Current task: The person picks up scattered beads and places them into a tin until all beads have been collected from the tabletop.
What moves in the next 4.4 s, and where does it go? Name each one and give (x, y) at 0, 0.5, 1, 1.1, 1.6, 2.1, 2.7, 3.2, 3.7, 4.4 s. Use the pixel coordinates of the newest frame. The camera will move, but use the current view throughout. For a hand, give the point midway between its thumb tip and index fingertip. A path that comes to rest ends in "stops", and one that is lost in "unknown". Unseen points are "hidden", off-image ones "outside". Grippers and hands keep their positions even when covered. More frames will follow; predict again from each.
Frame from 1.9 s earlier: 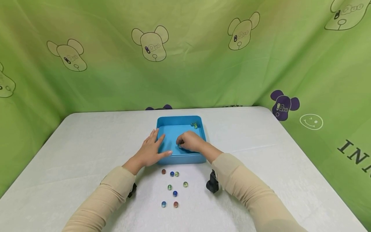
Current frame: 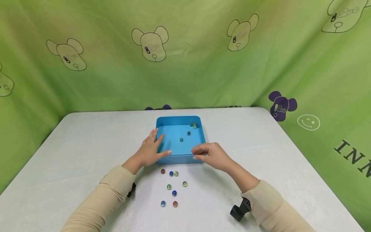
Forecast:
yellow-green glass marble: (185, 184) (185, 184) (185, 184) (185, 184) (185, 184) (185, 185) (185, 185) (184, 183) (186, 176) (187, 161)
right hand: (202, 155) (201, 165) (198, 175) (197, 177) (195, 183) (193, 184) (193, 185) (193, 185) (196, 178) (196, 162)

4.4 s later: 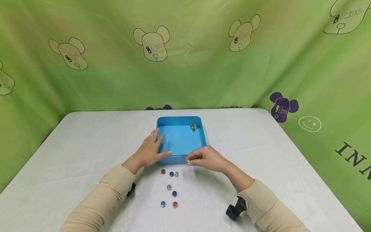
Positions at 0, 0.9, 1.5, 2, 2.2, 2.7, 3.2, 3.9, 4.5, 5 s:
yellow-green glass marble: (188, 162) (190, 151) (189, 144) (184, 144) (183, 144) (182, 146) stops
right hand: (196, 162) (199, 151) (198, 144) (193, 144) (192, 144) (190, 146) (191, 143) (196, 142) (199, 151) (197, 168)

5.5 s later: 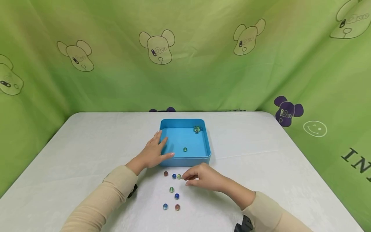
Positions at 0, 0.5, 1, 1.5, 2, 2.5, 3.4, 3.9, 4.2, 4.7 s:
dark blue glass marble: (177, 196) (177, 196) (177, 196) (177, 196) (177, 196) (178, 190) (191, 160) (192, 148) (191, 146) (188, 143)
right hand: (193, 183) (190, 191) (187, 196) (185, 197) (186, 197) (187, 192) (199, 162) (200, 150) (199, 148) (196, 144)

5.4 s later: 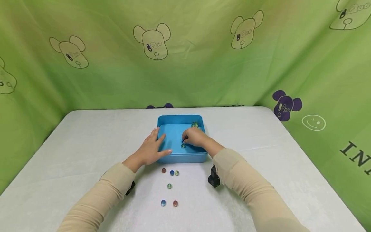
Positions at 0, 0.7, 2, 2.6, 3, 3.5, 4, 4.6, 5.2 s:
dark blue glass marble: (184, 142) (193, 131) stops
right hand: (193, 142) (195, 138) (197, 161) (193, 175) (190, 187) (188, 199) (184, 205) (183, 206) (184, 202)

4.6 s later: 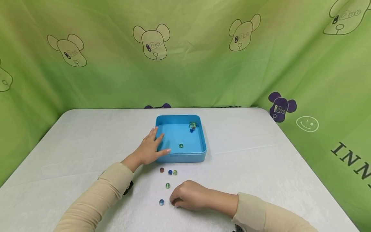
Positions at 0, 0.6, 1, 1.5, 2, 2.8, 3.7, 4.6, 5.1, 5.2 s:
reddish-brown glass marble: (173, 203) (174, 200) (176, 190) (182, 175) (186, 159) (188, 145) (182, 139) (180, 140) (182, 136) (182, 136)
right hand: (182, 205) (183, 201) (186, 192) (190, 177) (195, 160) (197, 146) (191, 140) (190, 142) (191, 138) (192, 138)

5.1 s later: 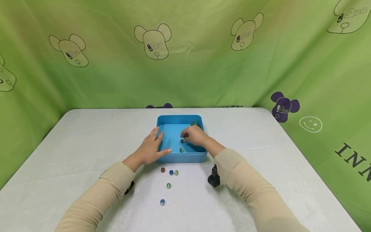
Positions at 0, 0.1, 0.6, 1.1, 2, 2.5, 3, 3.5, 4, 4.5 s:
right hand: (192, 138) (193, 138) (198, 141) (199, 149) (188, 180) (181, 194) (174, 199) (171, 203) (171, 204) (175, 200)

